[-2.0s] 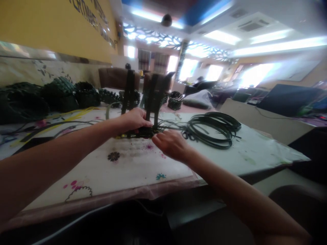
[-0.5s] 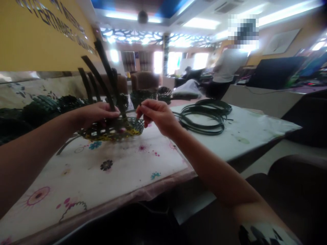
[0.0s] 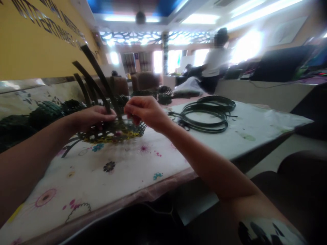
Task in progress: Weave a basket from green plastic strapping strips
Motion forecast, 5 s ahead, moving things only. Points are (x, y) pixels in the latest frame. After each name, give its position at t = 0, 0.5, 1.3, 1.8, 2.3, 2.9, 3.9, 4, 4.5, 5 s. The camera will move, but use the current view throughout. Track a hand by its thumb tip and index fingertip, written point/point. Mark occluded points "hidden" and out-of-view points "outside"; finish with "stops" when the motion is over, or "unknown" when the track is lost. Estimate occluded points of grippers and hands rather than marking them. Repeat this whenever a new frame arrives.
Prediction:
partly woven green strapping basket: (113, 129) (115, 135) (120, 138) (122, 140) (124, 141) (124, 143) (127, 143) (127, 143) (124, 141) (121, 144)
left hand: (118, 119)/(116, 120) (131, 130)/(130, 130) (135, 131)/(132, 133) (137, 134)/(136, 135) (139, 135)/(137, 137) (138, 136)/(138, 136) (141, 136)/(141, 136) (141, 135)/(142, 136) (140, 134)/(139, 135) (131, 140)/(130, 142)
right hand: (123, 107)/(128, 115) (136, 132)/(139, 137) (145, 139)/(145, 146) (143, 143)/(145, 146) (145, 145)/(147, 149) (147, 144)/(145, 144) (147, 141)/(147, 146) (147, 139)/(147, 146) (140, 139)/(143, 141) (141, 147)/(141, 143)

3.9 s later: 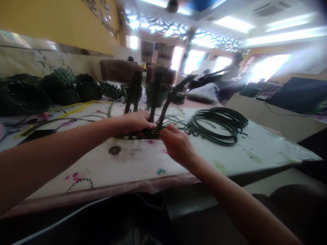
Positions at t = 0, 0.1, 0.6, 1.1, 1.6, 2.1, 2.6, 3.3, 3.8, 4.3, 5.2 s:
partly woven green strapping basket: (142, 131) (142, 132) (140, 129) (137, 132) (135, 132) (128, 124) (138, 128) (140, 131) (141, 132) stops
left hand: (158, 129)/(156, 129) (158, 128)/(157, 128) (157, 126)/(155, 127) (148, 130)/(144, 131) (148, 130)/(146, 131) (130, 117)/(127, 118) (151, 125)/(147, 127) (151, 126)/(149, 128) (154, 128)/(151, 130) stops
right hand: (163, 135)/(161, 140) (164, 133)/(162, 140) (158, 131)/(159, 134) (157, 139)/(157, 135) (153, 138)/(157, 139) (183, 102)/(178, 108) (150, 132)/(152, 134) (160, 136)/(162, 142) (163, 136)/(169, 142) (162, 133)/(163, 138) (163, 138)/(168, 143)

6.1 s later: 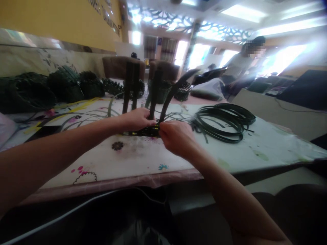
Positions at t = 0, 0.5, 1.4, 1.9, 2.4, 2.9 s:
right hand: (163, 132)/(165, 137) (162, 131)/(162, 135) (158, 134)/(158, 137) (158, 132)/(157, 134) (162, 133)/(164, 131) (153, 133)/(156, 133)

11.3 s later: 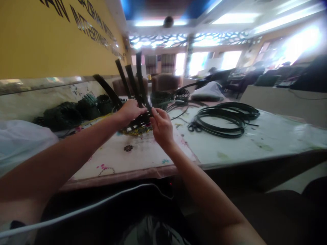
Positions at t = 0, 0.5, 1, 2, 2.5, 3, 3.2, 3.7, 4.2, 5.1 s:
left hand: (150, 111)/(146, 113) (148, 114)/(146, 115) (149, 115)/(148, 116) (129, 117)/(134, 112) (129, 121)/(129, 122) (129, 123)/(129, 124) (129, 124)/(128, 125) (128, 125)/(127, 124) (128, 124)/(129, 121) (129, 128)/(128, 128)
right hand: (153, 118)/(151, 108) (156, 111)/(153, 106) (152, 118)/(157, 122) (146, 120)/(154, 120) (145, 120)/(152, 122) (145, 123)/(148, 125) (145, 124)/(149, 126) (145, 125)/(151, 129) (145, 122)/(149, 127) (151, 129)/(152, 128)

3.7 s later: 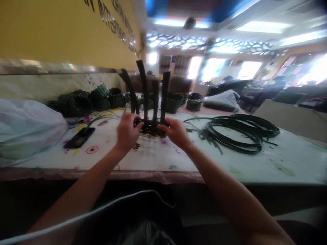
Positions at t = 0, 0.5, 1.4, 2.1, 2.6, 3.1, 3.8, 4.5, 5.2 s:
partly woven green strapping basket: (151, 126) (151, 126) (151, 127) (150, 127) (151, 126) (156, 124) (157, 123) (153, 122) (158, 125)
left hand: (142, 122)/(141, 120) (141, 121)/(143, 118) (142, 125)/(140, 125) (140, 126)/(139, 127) (138, 123)/(137, 115) (147, 124)/(145, 120) (158, 120)/(155, 119) (146, 118)/(144, 115) (162, 121)/(163, 118)
right hand: (158, 125)/(165, 130) (160, 121)/(164, 127) (164, 129)/(166, 130) (161, 131)/(162, 131) (165, 126)/(170, 128) (169, 124)/(171, 125) (173, 121)/(179, 123) (173, 121)/(175, 122) (167, 118)/(165, 122)

